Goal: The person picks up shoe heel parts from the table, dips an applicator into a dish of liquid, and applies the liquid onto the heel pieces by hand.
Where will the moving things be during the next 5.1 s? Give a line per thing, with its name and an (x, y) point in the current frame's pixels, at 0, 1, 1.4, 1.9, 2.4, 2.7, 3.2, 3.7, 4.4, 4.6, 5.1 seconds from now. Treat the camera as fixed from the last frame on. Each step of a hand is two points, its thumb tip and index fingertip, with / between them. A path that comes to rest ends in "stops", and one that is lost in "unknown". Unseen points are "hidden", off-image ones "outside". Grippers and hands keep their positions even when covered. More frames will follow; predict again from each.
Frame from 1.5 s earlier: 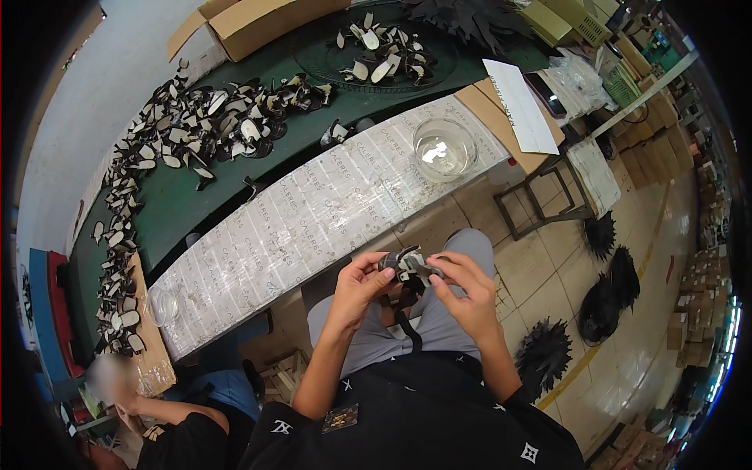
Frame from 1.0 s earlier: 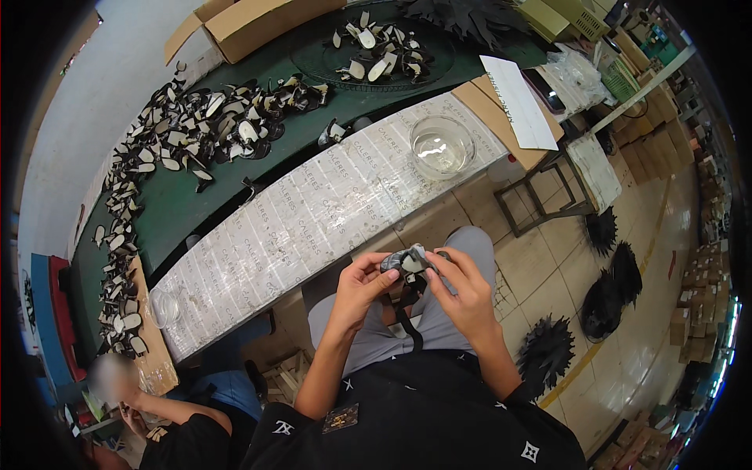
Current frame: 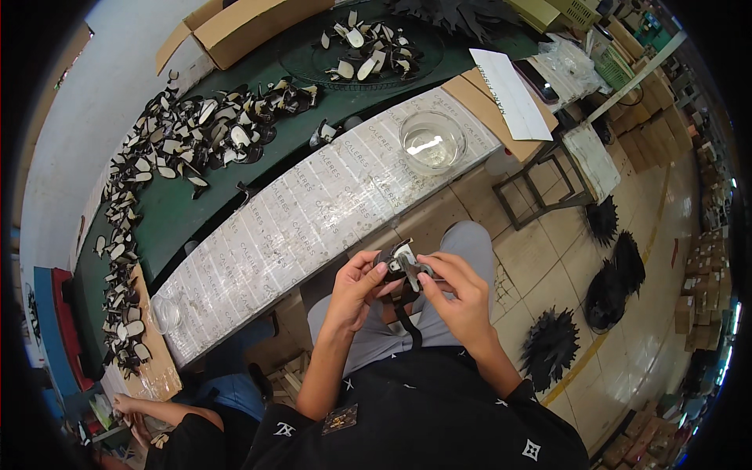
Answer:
small grey applicator brush: (418, 271) (420, 270) (444, 255) (447, 261) (450, 258) (450, 258) (449, 255) stops
black and white shoe heel: (397, 260) (399, 262) (399, 261) (398, 265) (423, 256) hidden hidden hidden hidden hidden hidden
black and white shoe heel: (244, 190) (244, 190) (244, 190) (244, 190) (244, 190) (242, 192) (240, 194) (260, 180) (240, 161) (243, 157) (312, 197)
left hand: (381, 265)/(388, 256) (383, 263)/(389, 258) (380, 262)/(387, 258) (387, 272)/(396, 252) (421, 250)/(427, 229) (314, 72)/(309, 51) (240, 196)/(222, 196) (268, 180)/(256, 178) (259, 173)/(248, 174) (257, 170)/(247, 170) (285, 197)/(283, 177)
right hand: (426, 277)/(425, 258) (431, 282)/(431, 264) (454, 267)/(457, 250) (458, 263)/(456, 253) (461, 257)/(455, 251) (462, 256)/(456, 250) (463, 252)/(456, 248) stops

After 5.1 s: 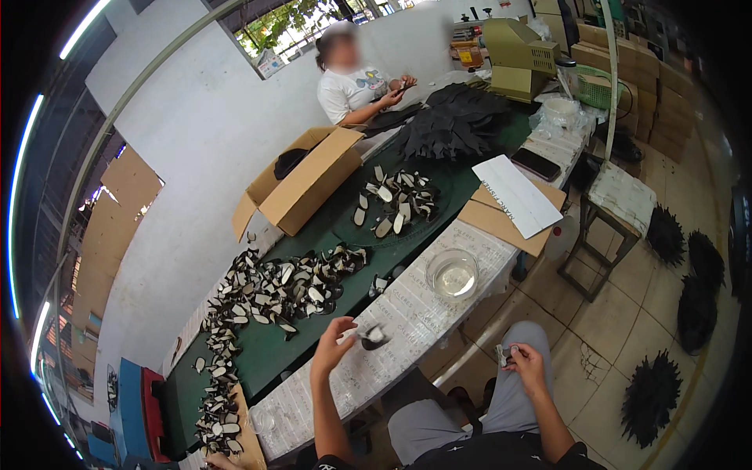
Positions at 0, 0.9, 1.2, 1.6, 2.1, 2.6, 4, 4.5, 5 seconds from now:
small grey applicator brush: (504, 355) (477, 361) (464, 369) (453, 374) (459, 377) (468, 369) (471, 361) (458, 366) (466, 369)
black and white shoe heel: (374, 337) (435, 359) (446, 368) (446, 367) (448, 368) stops
left hand: (355, 339)/(352, 324) (425, 364)/(423, 350) (433, 374)/(438, 366) (436, 374)/(438, 367) (439, 376)/(441, 369) (439, 375)/(441, 369) (436, 375)/(438, 370) (444, 377)/(444, 372) (439, 374)/(442, 372)
right hand: (515, 350)/(509, 347) (484, 365)/(478, 353) (472, 376)/(468, 363) (461, 384)/(455, 372) (463, 382)/(459, 371) (473, 373)/(469, 363) (479, 365)/(475, 351) (468, 372)/(464, 358) (472, 372)/(469, 358)

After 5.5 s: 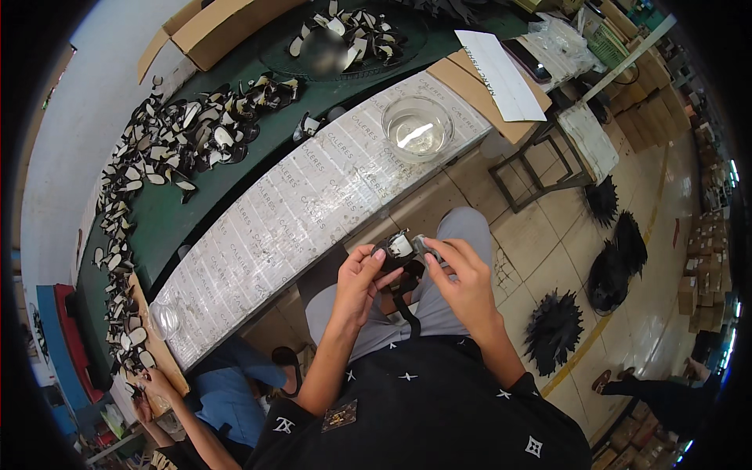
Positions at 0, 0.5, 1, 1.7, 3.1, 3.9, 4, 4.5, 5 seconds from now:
small grey applicator brush: (425, 248) (414, 254) (453, 243) (447, 245) (447, 247) (433, 255) (429, 257) (426, 255) (436, 252)
black and white shoe heel: (396, 249) (397, 251) (395, 256) (403, 216) hidden hidden hidden hidden hidden
black and white shoe heel: (307, 126) (307, 126) (307, 126) (307, 126) (303, 132) (404, 241) (404, 245) stops
left hand: (378, 252)/(383, 250) (378, 251)/(385, 250) (371, 258)/(384, 248) (386, 201)/(398, 187) (288, 144)/(293, 137) (392, 247)/(394, 235) (394, 251)/(396, 238) stops
right hand: (431, 261)/(430, 242) (426, 265)/(424, 247) (461, 249)/(459, 232) (458, 245)/(453, 237) (457, 245)/(451, 237) (443, 272)/(446, 251) (436, 276)/(437, 254) (436, 270)/(435, 248) (450, 259)/(445, 241)

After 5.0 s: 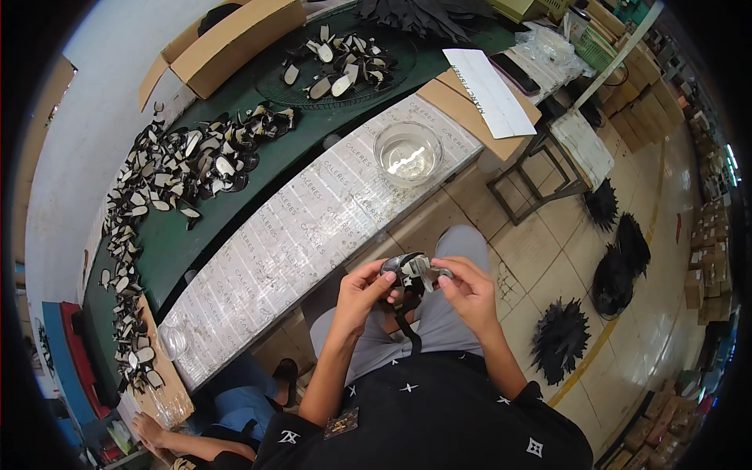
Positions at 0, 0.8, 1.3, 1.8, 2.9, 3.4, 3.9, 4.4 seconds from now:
small grey applicator brush: (430, 273) (439, 263) (421, 276) (433, 271) (419, 278) (470, 281) (478, 262) (458, 278)
black and white shoe heel: (405, 268) (404, 271) (400, 267) (402, 267) (406, 271) (408, 271) (429, 291) (428, 275)
left hand: (392, 275)/(396, 264) (390, 274)/(395, 266) (385, 272)/(393, 269) (384, 271)/(392, 268) (391, 275)/(397, 268) (391, 275)/(398, 269) (404, 293)/(416, 281) (420, 285)/(421, 275)
right hand: (444, 279)/(438, 261) (445, 275)/(445, 255) (433, 282)/(428, 264) (438, 284)/(437, 265) (430, 287)/(428, 269) (488, 273)/(469, 260) (498, 262)/(486, 252) (474, 291)/(473, 274)

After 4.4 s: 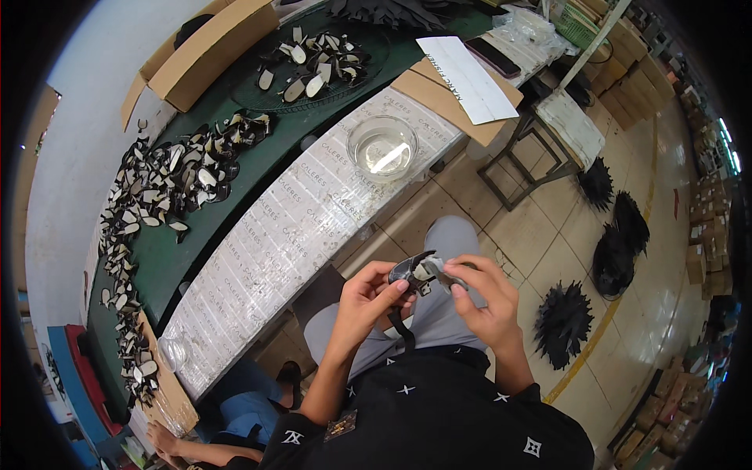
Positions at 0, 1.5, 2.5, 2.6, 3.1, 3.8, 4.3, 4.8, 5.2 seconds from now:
small grey applicator brush: (439, 273) (432, 255) (430, 255) (434, 255) (303, 227) (299, 228) (289, 229) stops
black and white shoe heel: (412, 270) (348, 310) (174, 161) (170, 154) hidden hidden hidden hidden hidden
left hand: (403, 282)/(405, 271) (354, 308)/(370, 292) (210, 148)/(182, 154) (197, 142)/(174, 147) (158, 173)/(148, 175) (171, 158)/(168, 153) (172, 164)/(173, 161) (177, 171)/(177, 165) (177, 171)/(179, 167)
right hand: (458, 285)/(454, 268) (441, 253)/(434, 248) (442, 250)/(435, 246) (444, 251)/(437, 247) (320, 228)/(313, 218) (311, 229)/(306, 221) (302, 231)/(295, 222) stops

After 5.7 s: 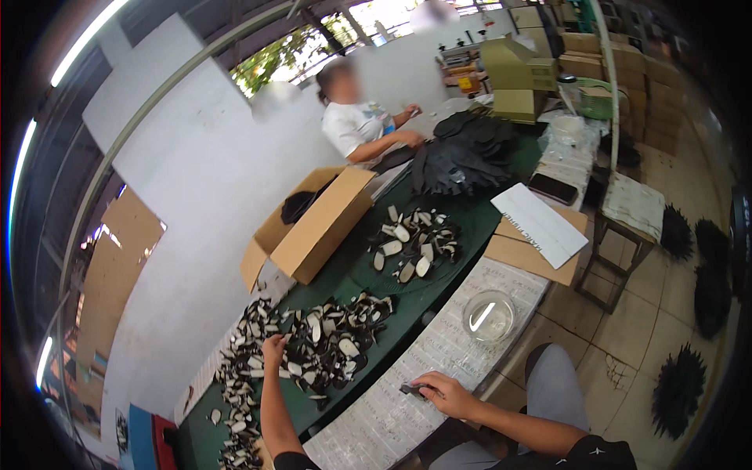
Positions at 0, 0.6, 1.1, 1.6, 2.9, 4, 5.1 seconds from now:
small grey applicator brush: (411, 389) (412, 382) (466, 396) (484, 418) (481, 418) (495, 409) (497, 405)
black and white shoe heel: (283, 338) (365, 399) (447, 432) (469, 415) (471, 417) stops
left hand: (284, 336)/(282, 335) (350, 398)/(360, 389) (435, 430)/(444, 420) (460, 422)/(471, 412) stops
right hand: (423, 390)/(416, 383) (421, 382)/(414, 374) (481, 394)/(473, 386) (499, 428)/(492, 416) (497, 424)/(487, 414) (504, 413)/(500, 399) (507, 412)/(502, 399)

